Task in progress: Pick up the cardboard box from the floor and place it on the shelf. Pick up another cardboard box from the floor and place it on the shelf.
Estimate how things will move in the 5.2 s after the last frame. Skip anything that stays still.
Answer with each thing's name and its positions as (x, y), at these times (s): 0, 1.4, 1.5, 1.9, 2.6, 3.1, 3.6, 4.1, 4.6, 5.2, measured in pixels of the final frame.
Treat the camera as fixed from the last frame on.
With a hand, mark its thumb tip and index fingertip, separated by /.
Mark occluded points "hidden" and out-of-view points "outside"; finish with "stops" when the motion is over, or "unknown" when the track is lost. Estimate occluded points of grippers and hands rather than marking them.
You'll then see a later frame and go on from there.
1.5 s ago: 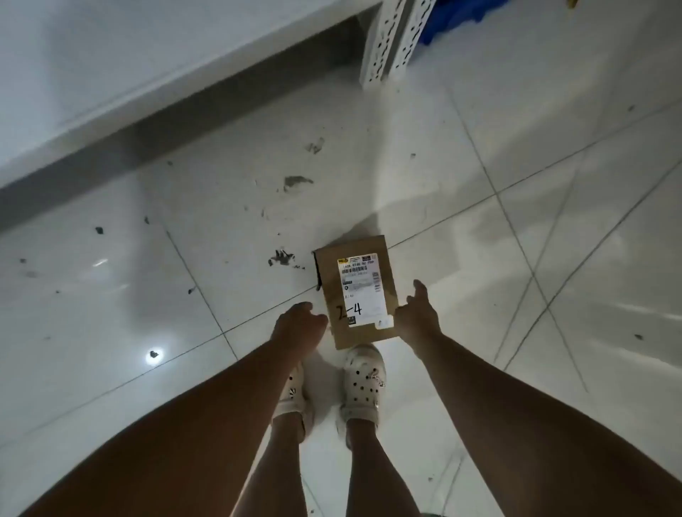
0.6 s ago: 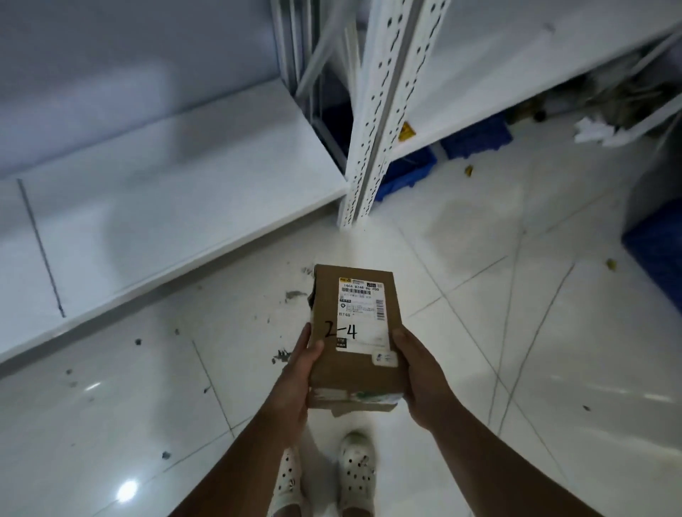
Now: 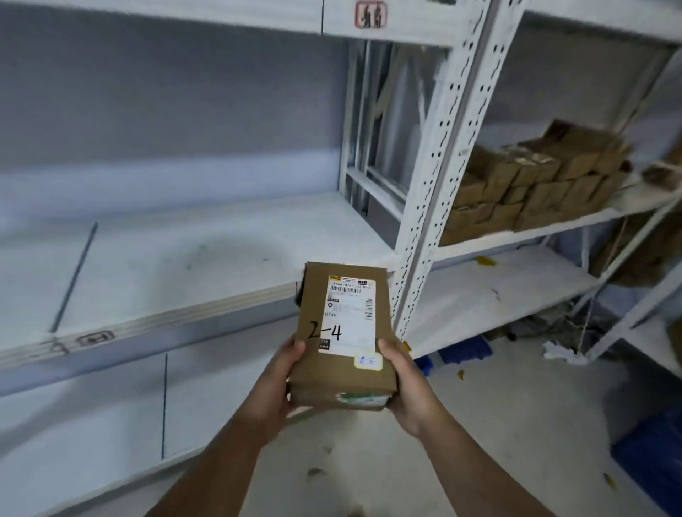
cardboard box marked 2-4: (344, 330) outside outside outside outside outside stops
left hand: (305, 344)/(319, 336) outside outside outside outside outside outside (101, 271)/(106, 214) (310, 384)/(306, 341) (351, 508)/(340, 480)
right hand: (374, 342)/(369, 325) outside outside outside outside outside outside (211, 282)/(239, 260) (368, 373)/(376, 351) (400, 487)/(402, 475)

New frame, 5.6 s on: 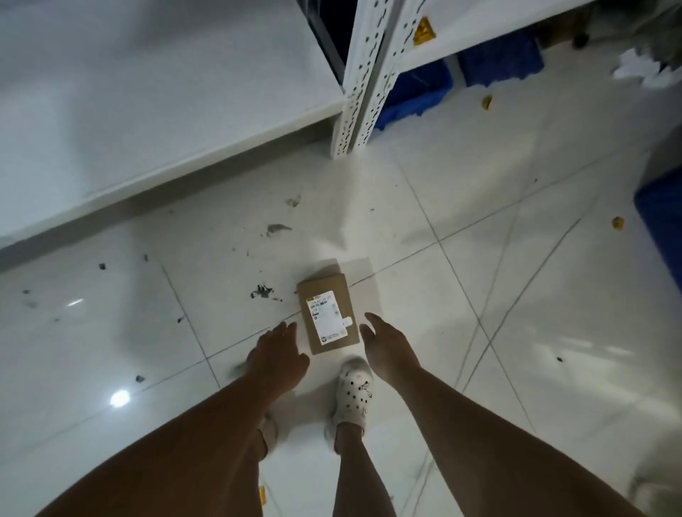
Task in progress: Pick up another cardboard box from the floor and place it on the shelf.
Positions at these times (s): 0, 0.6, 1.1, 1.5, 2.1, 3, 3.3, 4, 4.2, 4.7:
cardboard box with white shipping label: (327, 313) (327, 313) (313, 320) (307, 334) (299, 328) hidden hidden hidden hidden hidden
left hand: (304, 352)/(293, 317) (307, 343)/(297, 332) (306, 336)/(296, 337) (290, 335)/(285, 345) (277, 325)/(285, 333) unknown
right hand: (364, 322)/(366, 312) (350, 332)/(359, 321) (327, 334)/(338, 327) (321, 339)/(326, 345) (312, 325)/(310, 321) unknown

